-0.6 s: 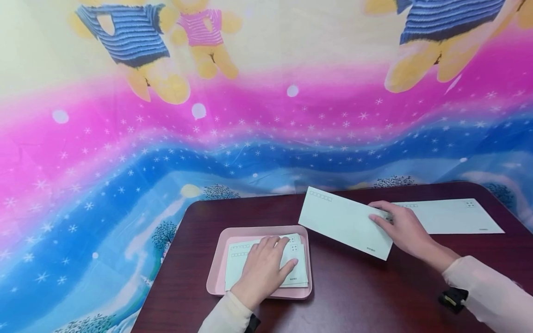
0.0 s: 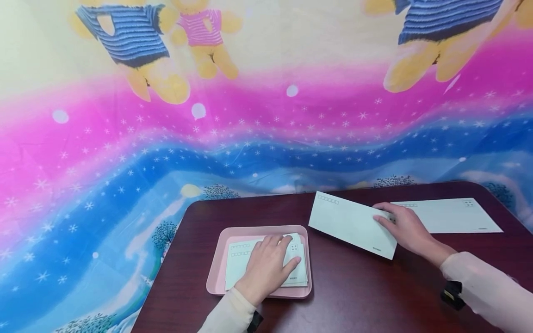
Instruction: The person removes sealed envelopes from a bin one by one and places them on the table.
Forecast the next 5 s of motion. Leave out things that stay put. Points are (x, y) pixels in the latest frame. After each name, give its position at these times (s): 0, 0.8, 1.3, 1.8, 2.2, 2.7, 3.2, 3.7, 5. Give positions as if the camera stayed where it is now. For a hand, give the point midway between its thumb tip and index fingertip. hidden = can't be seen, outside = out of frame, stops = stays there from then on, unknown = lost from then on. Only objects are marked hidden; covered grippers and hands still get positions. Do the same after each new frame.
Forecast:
pale green envelope: (353, 224) (358, 224) (359, 224) stops
left hand: (297, 248) (304, 250) (308, 248) unknown
right hand: (377, 213) (382, 214) (380, 212) (379, 210) (378, 208) (378, 207) (377, 207) (370, 205) (360, 216)

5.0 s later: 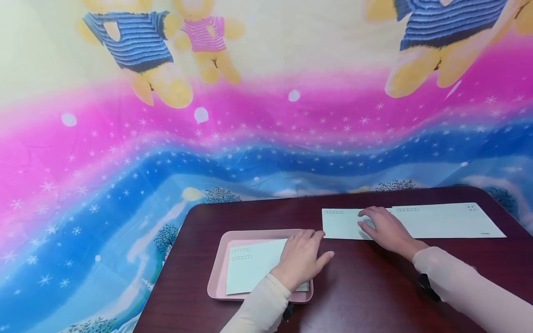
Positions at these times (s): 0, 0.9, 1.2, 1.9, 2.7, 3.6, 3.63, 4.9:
left hand: (331, 244) (321, 243) (315, 244) (298, 248) (281, 253) (268, 262) (268, 262) (259, 261)
right hand: (362, 220) (351, 226) (343, 230) (327, 243) (314, 256) (303, 268) (302, 268) (287, 265)

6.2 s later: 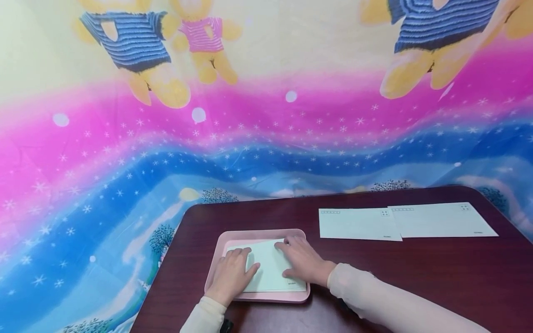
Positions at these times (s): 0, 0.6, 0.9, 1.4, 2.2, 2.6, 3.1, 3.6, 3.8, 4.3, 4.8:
pale green envelope: (264, 265) (265, 266) (265, 266) (267, 260) (269, 252) (272, 245) (281, 239) (289, 236) (293, 234) (308, 232) (323, 235)
left hand: (257, 259) (256, 259) (255, 259) (256, 258) (256, 253) (257, 252) (261, 251) (268, 252) (269, 252) (275, 252) (284, 255)
right hand: (282, 261) (282, 252) (283, 249) (286, 244) (286, 237) (292, 232) (303, 227) (313, 224) (319, 222) (335, 220) (350, 223)

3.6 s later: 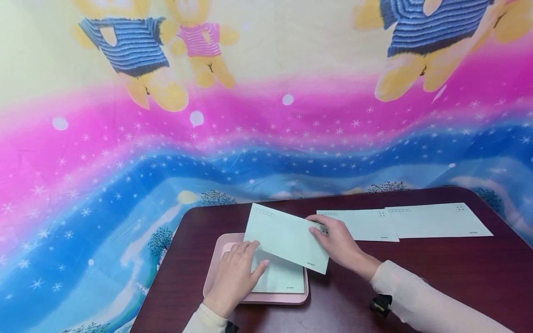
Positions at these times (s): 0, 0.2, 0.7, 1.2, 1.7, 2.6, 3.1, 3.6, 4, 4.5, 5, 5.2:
pale green envelope: (286, 237) (291, 235) (305, 233) (320, 236) (336, 241) (361, 245) (379, 248) (390, 246) (397, 246) (412, 247) (424, 245) (427, 245)
left hand: (266, 253) (267, 253) (273, 253) (282, 256) (289, 257) (296, 258) (303, 259) (307, 260) (312, 260) (316, 260) (322, 260) (326, 261)
right hand: (310, 225) (316, 223) (332, 221) (347, 224) (364, 229) (390, 234) (407, 238) (418, 238) (426, 237) (443, 234) (454, 230) (457, 230)

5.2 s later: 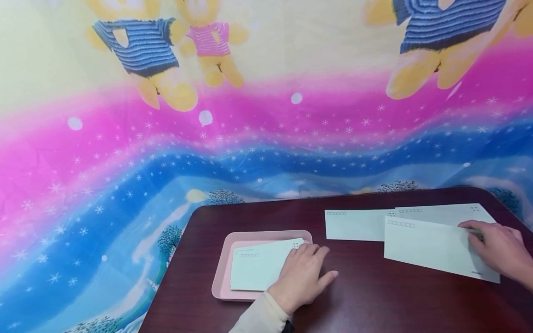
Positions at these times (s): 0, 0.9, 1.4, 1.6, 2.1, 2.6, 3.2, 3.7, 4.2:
pale green envelope: (440, 247) (454, 248) (459, 248) stops
left hand: (335, 262) (347, 268) (350, 269) (353, 271) (358, 275) (357, 273) (353, 269) (350, 268) (344, 265)
right hand: (472, 231) (482, 229) (486, 229) (486, 228) (483, 229) (477, 228) (448, 223) (427, 227) (411, 235)

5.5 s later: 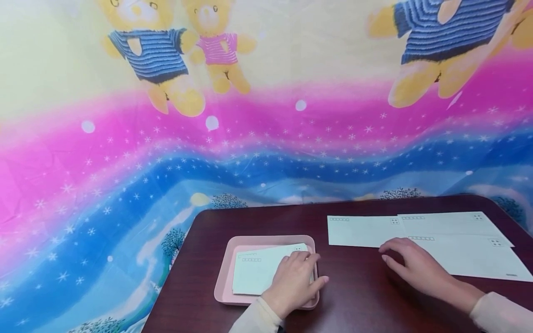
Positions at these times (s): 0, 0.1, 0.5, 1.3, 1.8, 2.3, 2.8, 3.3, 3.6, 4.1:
left hand: (326, 268) (325, 268) (317, 269) (303, 267) (296, 268) (288, 270) (281, 267) (273, 267) (270, 266) (269, 266)
right hand: (383, 256) (381, 257) (370, 260) (348, 264) (334, 269) (317, 265) (303, 268) (292, 272) (289, 273) (289, 275)

